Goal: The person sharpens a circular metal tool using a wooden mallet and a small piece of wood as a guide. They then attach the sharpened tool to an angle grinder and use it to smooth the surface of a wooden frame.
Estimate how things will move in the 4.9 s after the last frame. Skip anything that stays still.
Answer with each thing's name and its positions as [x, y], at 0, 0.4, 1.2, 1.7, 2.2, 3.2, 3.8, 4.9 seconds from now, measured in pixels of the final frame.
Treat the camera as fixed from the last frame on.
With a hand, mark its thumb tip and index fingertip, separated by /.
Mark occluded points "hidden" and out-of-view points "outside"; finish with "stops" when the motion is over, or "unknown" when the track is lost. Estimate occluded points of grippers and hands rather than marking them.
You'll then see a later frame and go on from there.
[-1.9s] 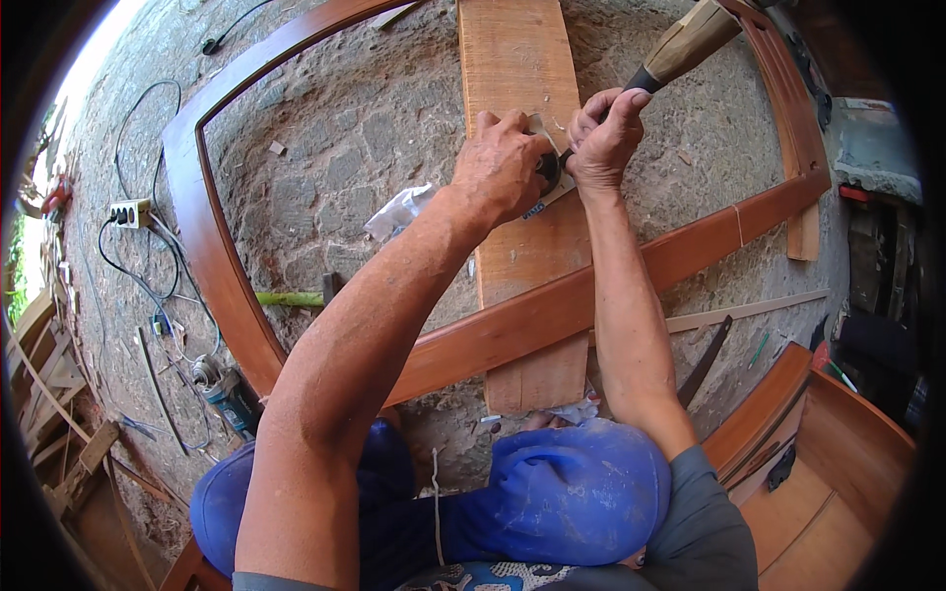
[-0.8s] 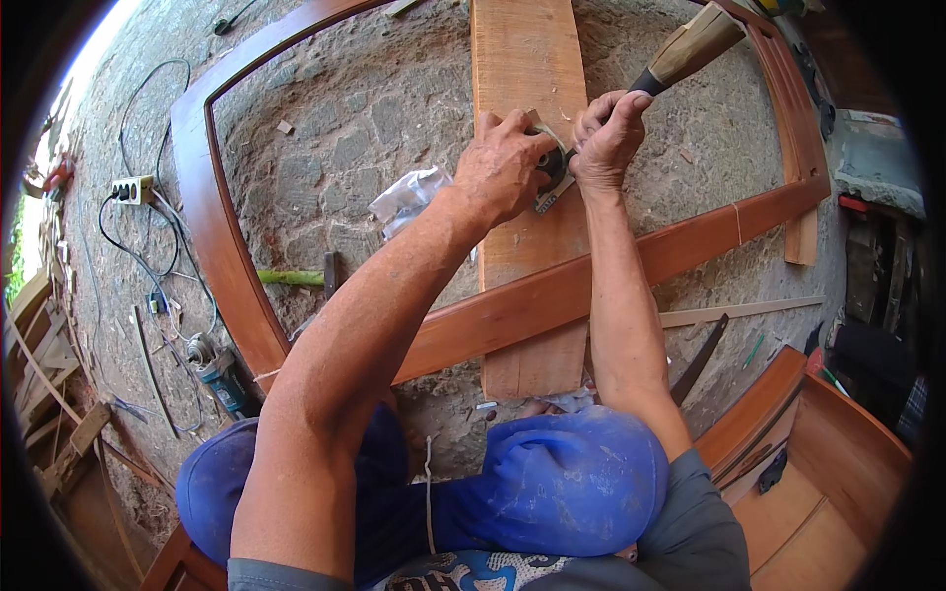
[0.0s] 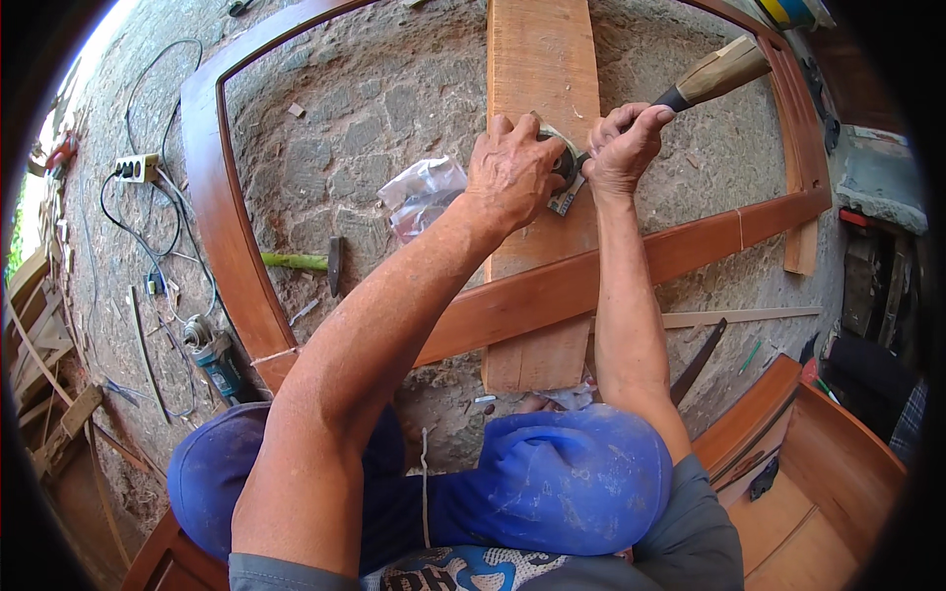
wooden-handled chisel: [673, 99] [672, 113] [674, 119] [676, 122] [674, 126] [677, 137] [671, 146] [670, 158]
round black backing disc: [553, 164] [550, 163] [550, 172] [551, 179] [549, 182] [550, 205] stops
square sandpaper piece with blue print: [562, 168] [559, 172] [560, 179] [561, 186] [564, 187] [564, 205] stops
left hand: [552, 183]/[556, 151] [553, 183]/[557, 153] [555, 193]/[553, 164] [560, 199]/[550, 172] [560, 208]/[547, 180] [551, 226]/[549, 195] [553, 223]/[551, 198] [558, 226]/[553, 203]
right hand: [675, 110]/[623, 125] [677, 121]/[623, 134] [677, 131]/[624, 143] [678, 133]/[624, 147] [677, 142]/[623, 154] [679, 151]/[626, 165] [678, 159]/[622, 171] [675, 166]/[622, 180]

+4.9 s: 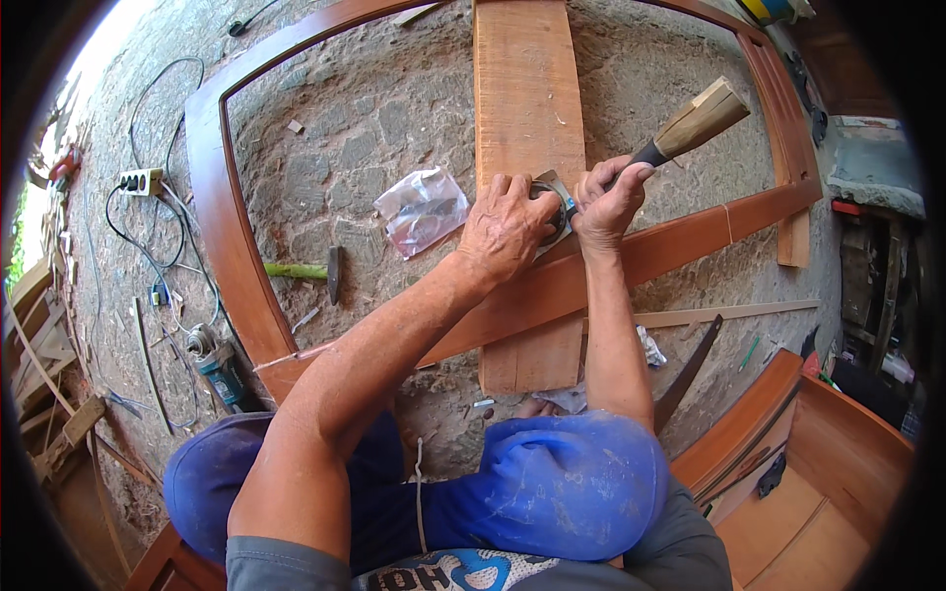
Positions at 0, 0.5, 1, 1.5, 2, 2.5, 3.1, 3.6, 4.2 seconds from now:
wooden-handled chisel: [652, 154] [646, 78] [655, 87] [659, 97] [662, 104] [662, 102] [666, 109] [663, 112] [664, 122]
round black backing disc: [542, 211] [546, 150] [546, 147] [547, 152] [546, 156] [545, 159] [546, 167] stops
square sandpaper piece with blue print: [553, 204] [553, 144] [553, 140] [555, 145] [554, 149] [554, 152] [554, 162] stops
left hand: [548, 226]/[542, 204] [553, 160]/[543, 135] [553, 160]/[543, 136] [554, 164]/[543, 141] [556, 168]/[542, 144] [556, 173]/[541, 150] [550, 185]/[542, 161] [552, 188]/[544, 165] [553, 193]/[544, 170]
right hand: [656, 160]/[607, 178] [651, 86]/[605, 111] [660, 99]/[610, 112] [664, 107]/[613, 128] [666, 113]/[615, 128] [666, 113]/[616, 131] [671, 120]/[620, 137] [668, 126]/[618, 137] [668, 135]/[618, 147]

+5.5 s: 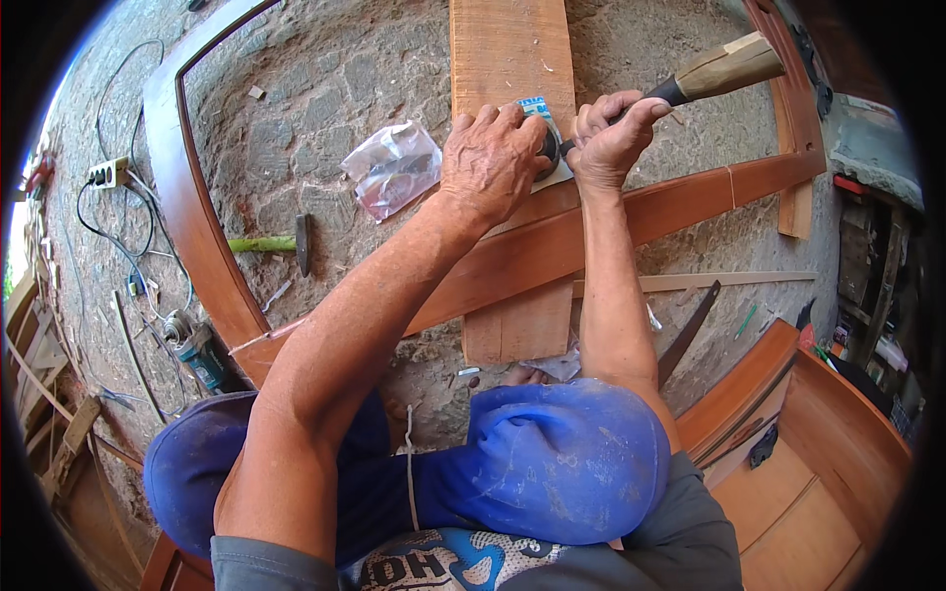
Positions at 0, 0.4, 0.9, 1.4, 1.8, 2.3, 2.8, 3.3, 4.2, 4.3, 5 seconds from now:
wooden-handled chisel: [668, 92] [656, 90] [650, 34] [659, 50] [664, 62] [666, 64] [671, 70] [668, 71] [674, 94] [672, 83] [659, 80]
round black backing disc: [537, 148] [535, 146] [535, 108] [536, 110] [534, 114] [535, 117] [537, 125] [537, 131] [535, 136] [536, 132] [532, 141]
square sandpaper piece with blue print: [544, 136] [540, 132] [539, 98] [539, 97] [537, 101] [541, 109] [542, 119] [544, 124] [544, 133] [545, 131] [542, 142]
left hand: [545, 163]/[531, 137] [538, 161]/[531, 133] [540, 123]/[531, 99] [542, 122]/[532, 97] [544, 126]/[533, 101] [545, 128]/[532, 106] [547, 134]/[531, 111] [545, 142]/[531, 117] [546, 146]/[532, 120] [546, 145]/[533, 120] [538, 152]/[528, 131]
right hand: [670, 102]/[613, 109] [661, 98]/[606, 114] [657, 49]/[599, 62] [668, 62]/[609, 84] [673, 72]/[613, 88] [673, 76]/[614, 93] [676, 80]/[617, 94] [674, 83]/[615, 97] [676, 101]/[616, 110] [675, 100]/[615, 112] [665, 90]/[606, 108]

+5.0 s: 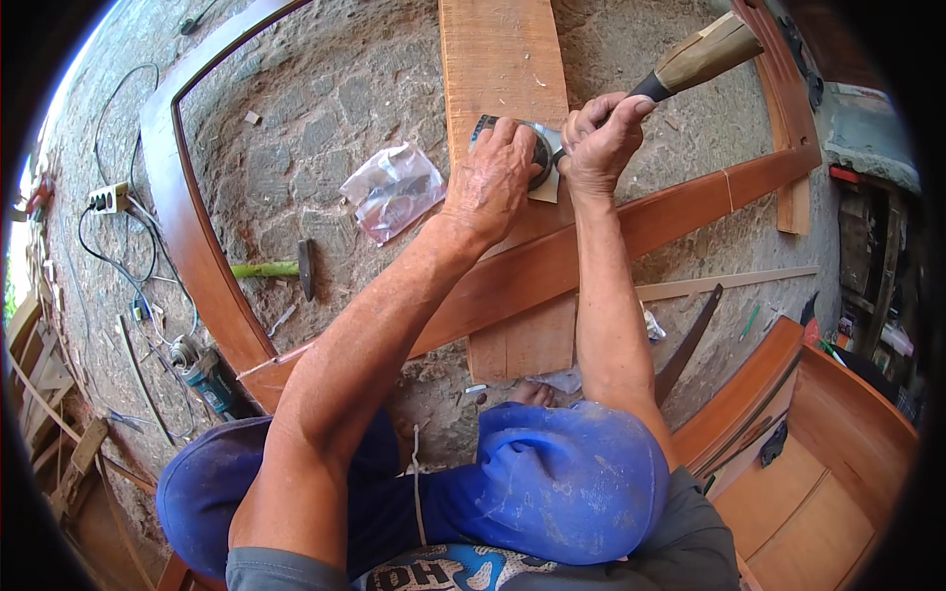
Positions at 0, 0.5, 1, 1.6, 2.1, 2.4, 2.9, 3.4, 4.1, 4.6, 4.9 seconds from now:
wooden-handled chisel: [652, 89] [631, 29] [644, 43] [644, 45] [643, 42] [662, 46] [650, 45] [642, 39] [639, 41] [645, 50] [650, 69]
round black backing disc: [528, 157] [518, 112] [515, 108] [515, 114] [515, 117] [516, 116] [519, 117] [519, 115] [519, 122] stops
square sandpaper piece with blue print: [538, 157] [531, 112] [527, 107] [527, 112] [527, 112] [528, 110] [531, 110] [529, 110] [528, 115] stops
left hand: [534, 167]/[523, 146] [529, 121]/[515, 100] [528, 113]/[513, 93] [518, 120]/[509, 100] [520, 125]/[510, 99] [519, 126]/[509, 100] [518, 130]/[508, 105] [520, 129]/[510, 103] [523, 130]/[509, 106] stops
right hand: [658, 99]/[600, 119] [636, 39]/[582, 62] [648, 50]/[592, 70] [648, 55]/[594, 77] [647, 51]/[595, 77] [672, 62]/[608, 76] [654, 57]/[593, 66] [646, 50]/[589, 80] [647, 54]/[591, 78] [650, 60]/[593, 83] [652, 77]/[593, 95]

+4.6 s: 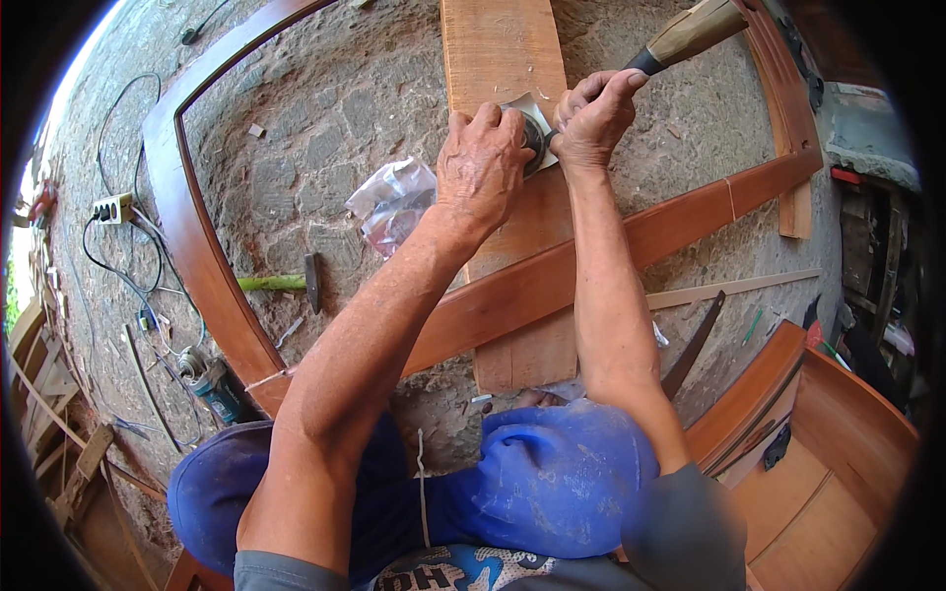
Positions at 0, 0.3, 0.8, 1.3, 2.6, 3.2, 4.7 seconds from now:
wooden-handled chisel: [645, 64] [650, 84] [647, 69] [679, 68] [595, 41] [610, 46] [657, 68]
right hand: [649, 75]/[593, 97] [652, 92]/[593, 110] [649, 84]/[592, 103] [651, 75]/[634, 70] [609, 53]/[557, 79] [621, 63]/[568, 84] [668, 86]/[593, 92]

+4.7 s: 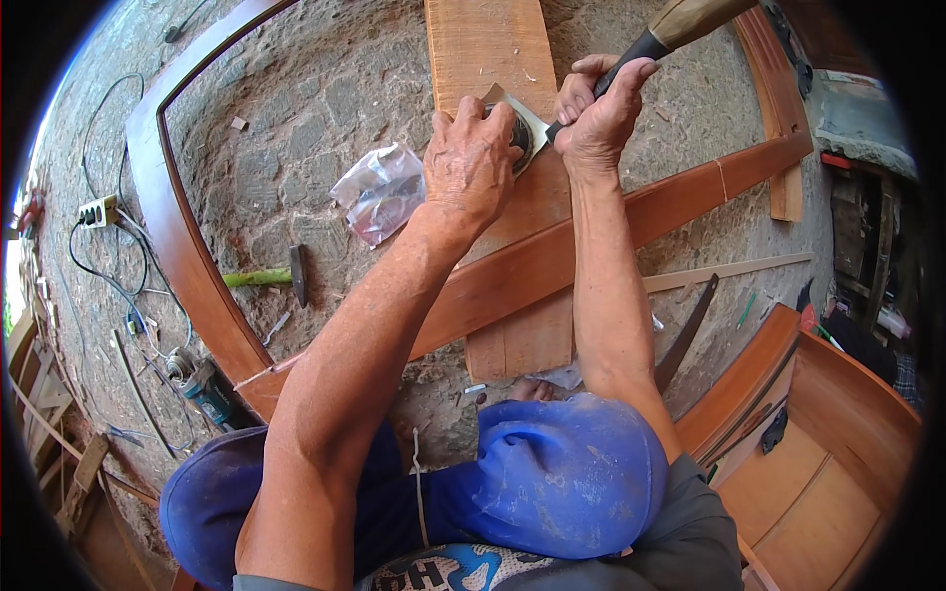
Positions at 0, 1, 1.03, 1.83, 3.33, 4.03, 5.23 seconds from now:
wooden-handled chisel: [647, 47] [631, 58] [630, 61] [644, 58] [628, 51] [638, 72] [639, 90]
round black backing disc: [508, 139] [507, 139] [507, 140] [509, 143] [509, 139] [509, 151] [508, 159]
square sandpaper piece with blue print: [517, 129] [513, 128] [515, 129] [517, 132] [514, 129] [517, 142] [515, 153]
left hand: [512, 151]/[500, 124] [515, 153]/[504, 130] [515, 152]/[504, 129] [516, 154]/[503, 131] [517, 154]/[502, 130] [520, 162]/[500, 139] [522, 172]/[497, 154]
right hand: [659, 65]/[583, 73] [639, 70]/[576, 93] [640, 73]/[577, 95] [653, 74]/[583, 93] [634, 69]/[572, 90] [647, 88]/[579, 109] [646, 105]/[585, 118]

